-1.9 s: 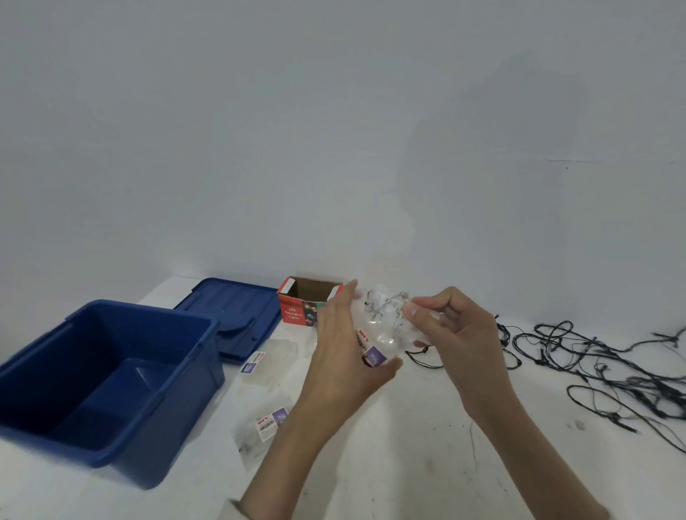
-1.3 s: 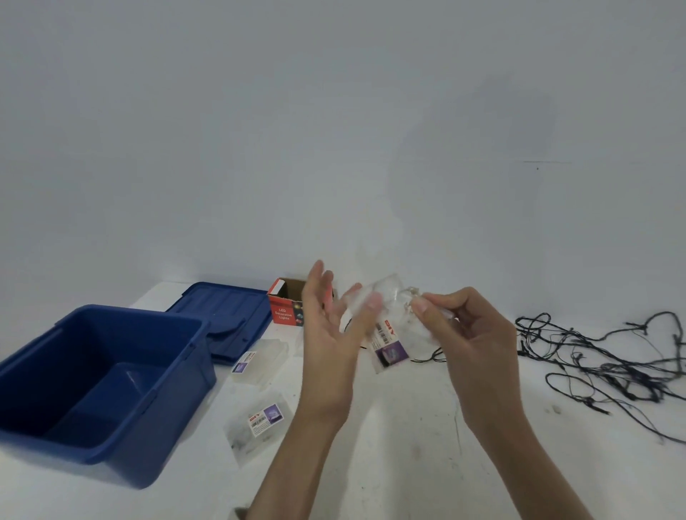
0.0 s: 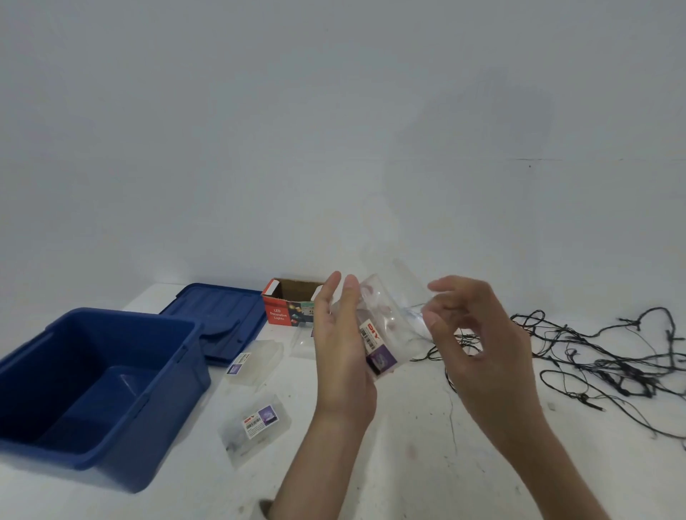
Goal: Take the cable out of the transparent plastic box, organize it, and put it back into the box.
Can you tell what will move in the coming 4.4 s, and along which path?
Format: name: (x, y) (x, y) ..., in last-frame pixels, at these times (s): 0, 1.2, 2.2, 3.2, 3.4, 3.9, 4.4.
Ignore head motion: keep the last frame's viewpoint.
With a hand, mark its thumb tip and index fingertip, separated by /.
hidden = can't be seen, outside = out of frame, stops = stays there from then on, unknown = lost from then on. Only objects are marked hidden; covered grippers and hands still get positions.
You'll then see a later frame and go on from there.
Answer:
clear plastic box with purple label: (379, 325) (379, 324) (367, 321) (344, 355) (333, 360) (327, 387) (311, 383)
wire string lights with clear battery pack: (390, 318) (386, 317) (372, 312) hidden hidden hidden hidden
left hand: (354, 275)/(350, 265) (355, 270)/(344, 252) (350, 267)/(346, 242) (350, 370)/(347, 311) (339, 375)/(336, 326) (333, 397)/(329, 357) (516, 464)/(510, 422)
right hand: (429, 314)/(422, 295) (431, 319)/(411, 286) (387, 301)/(385, 292) (356, 371)/(335, 293) (346, 388)/(330, 307) (361, 394)/(346, 350) (501, 438)/(481, 401)

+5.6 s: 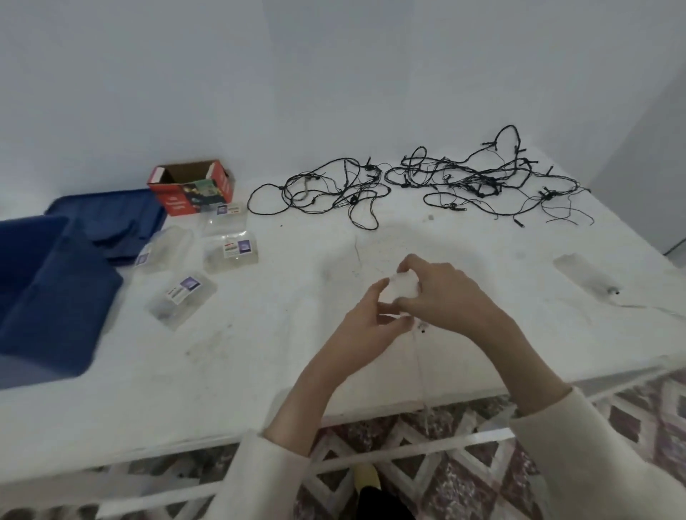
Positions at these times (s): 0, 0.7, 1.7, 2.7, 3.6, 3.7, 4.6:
wire string lights with clear battery pack: (404, 294) (379, 158) (404, 103) (389, 177) (432, 87) (431, 105) (440, 76)
left hand: (415, 312)/(394, 274) (311, 166)/(334, 154) (380, 143)/(401, 133) (378, 129)/(382, 137) (366, 168)/(379, 160) (379, 148)/(381, 153) (367, 184)/(382, 167)
right hand: (397, 297)/(395, 270) (394, 146)/(381, 155) (450, 101)/(419, 81) (402, 176)/(394, 153) (446, 95)/(449, 65) (436, 112)/(434, 87) (463, 86)/(452, 73)

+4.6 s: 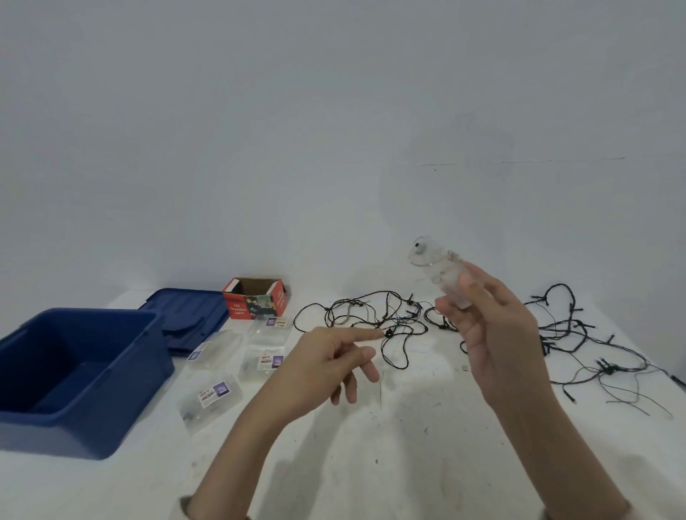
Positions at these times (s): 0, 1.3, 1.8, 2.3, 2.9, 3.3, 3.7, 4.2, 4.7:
wire string lights with clear battery pack: (442, 268) (434, 270) (384, 360) (409, 289) (413, 298) (383, 357) (409, 294) (390, 329) (348, 351)
left hand: (371, 346)/(389, 331) (383, 340)/(404, 318) (365, 303)/(367, 314) (384, 337)/(399, 315) (367, 331)/(377, 332) (370, 313)/(380, 318) (387, 360)/(402, 353) (369, 320)/(364, 332) (347, 335)/(353, 335)
right hand: (461, 278)/(453, 266) (443, 279)/(457, 269) (397, 357)/(395, 343) (434, 298)/(428, 284) (428, 309)/(418, 297) (407, 357)/(402, 337) (428, 301)/(429, 286) (392, 329)/(388, 321) (371, 346)/(358, 330)

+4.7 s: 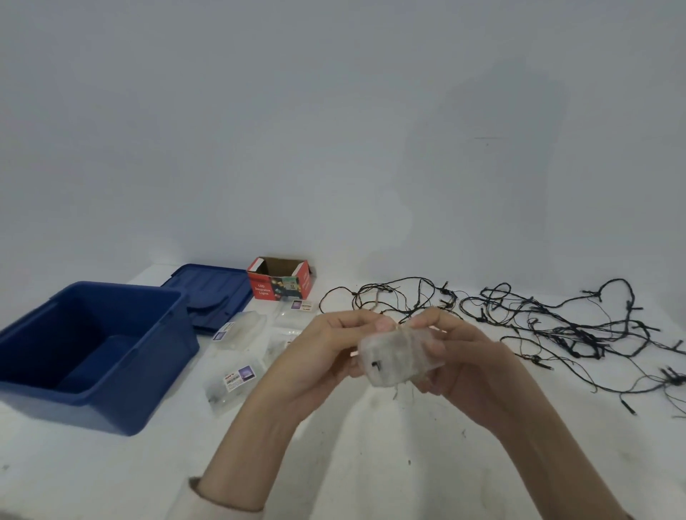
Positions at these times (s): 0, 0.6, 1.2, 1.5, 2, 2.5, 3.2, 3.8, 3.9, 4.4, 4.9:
clear plastic box with purple label: (239, 329) (239, 329) (246, 329) (249, 329) (228, 275) (213, 268) (194, 260) (203, 262) (202, 263) (194, 257) (190, 256)
wire string lights with clear battery pack: (400, 356) (281, 303) (264, 312) (261, 308) (250, 267) (236, 258) (201, 253) (213, 260) (213, 261) (207, 256) (204, 256)
left hand: (396, 335)/(403, 337) (282, 296)/(296, 299) (252, 319)/(237, 299) (247, 329)/(243, 310) (233, 280)/(225, 243) (208, 246)/(211, 236) (189, 235)/(205, 220) (194, 237)/(216, 228) (196, 239)/(216, 230) (193, 233)/(209, 225) (191, 232)/(206, 224)
right hand: (435, 357)/(412, 332) (286, 313)/(294, 301) (268, 305)/(262, 308) (269, 303)/(259, 304) (256, 267)/(254, 265) (241, 258)/(242, 253) (204, 256)/(202, 247) (230, 263)/(231, 246) (243, 261)/(234, 241) (243, 261)/(238, 247) (224, 271)/(219, 253)

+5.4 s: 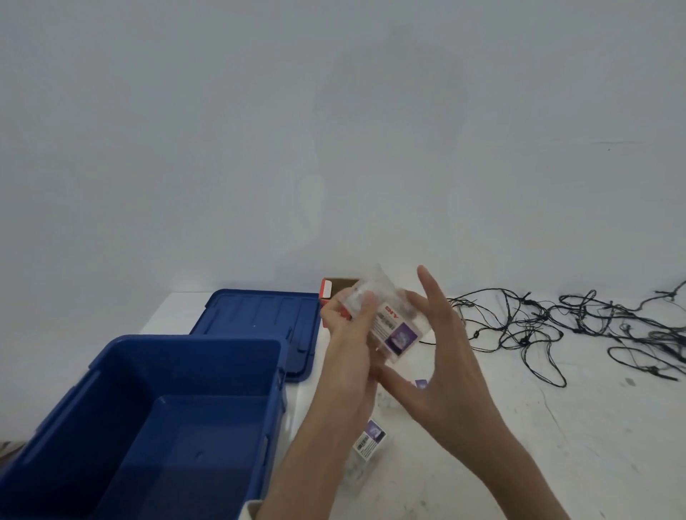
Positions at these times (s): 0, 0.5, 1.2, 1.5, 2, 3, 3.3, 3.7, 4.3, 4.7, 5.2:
clear plastic box with purple label: (386, 316) (410, 345) (360, 366) (367, 375) stops
left hand: (379, 291)/(369, 281) (410, 361)/(408, 300) (369, 364)/(344, 339) (373, 365)/(350, 328) (684, 425)/(664, 393) outside (657, 415)/(655, 421) (616, 416)/(631, 388) (681, 372)/outside outside outside
right hand: (366, 364)/(414, 264) (416, 370)/(415, 289) (420, 388)/(410, 338) (435, 392)/(420, 350) outside/(667, 394) outside (672, 392)/(654, 395) (682, 370)/(648, 343) outside outside outside

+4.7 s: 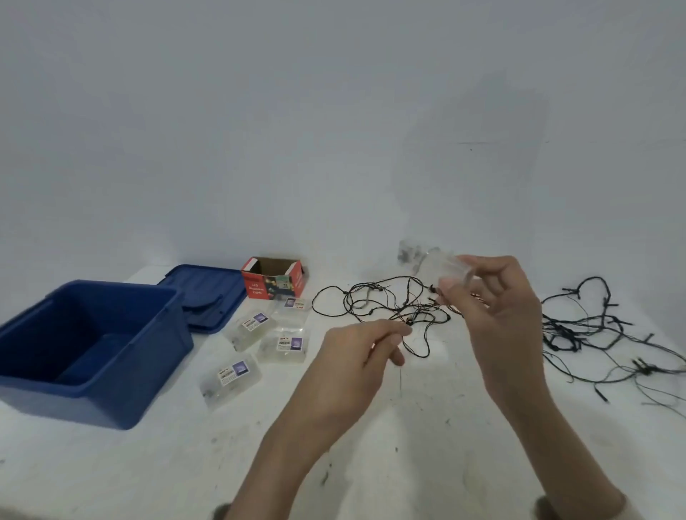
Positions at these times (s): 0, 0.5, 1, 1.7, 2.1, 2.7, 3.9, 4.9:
clear plastic box with purple label: (289, 311) (289, 311) (289, 311) (289, 311) (289, 311) (289, 311) (287, 305) (289, 285)
wire string lights with clear battery pack: (435, 265) (420, 332) (434, 274) (439, 274) (418, 325) (390, 314) (301, 289) (273, 214)
left hand: (396, 327)/(415, 323) (397, 295)/(410, 304) (406, 341)/(422, 332) (402, 335)/(418, 334) (400, 309)/(400, 319) (375, 326)/(397, 340) (289, 294)/(273, 284) (276, 254)/(267, 229)
right hand: (444, 279)/(459, 265) (447, 343)/(440, 316) (447, 290)/(457, 274) (459, 291)/(451, 279) (416, 333)/(418, 310) (407, 326)/(395, 315) (313, 299)/(310, 293) (290, 221)/(287, 219)

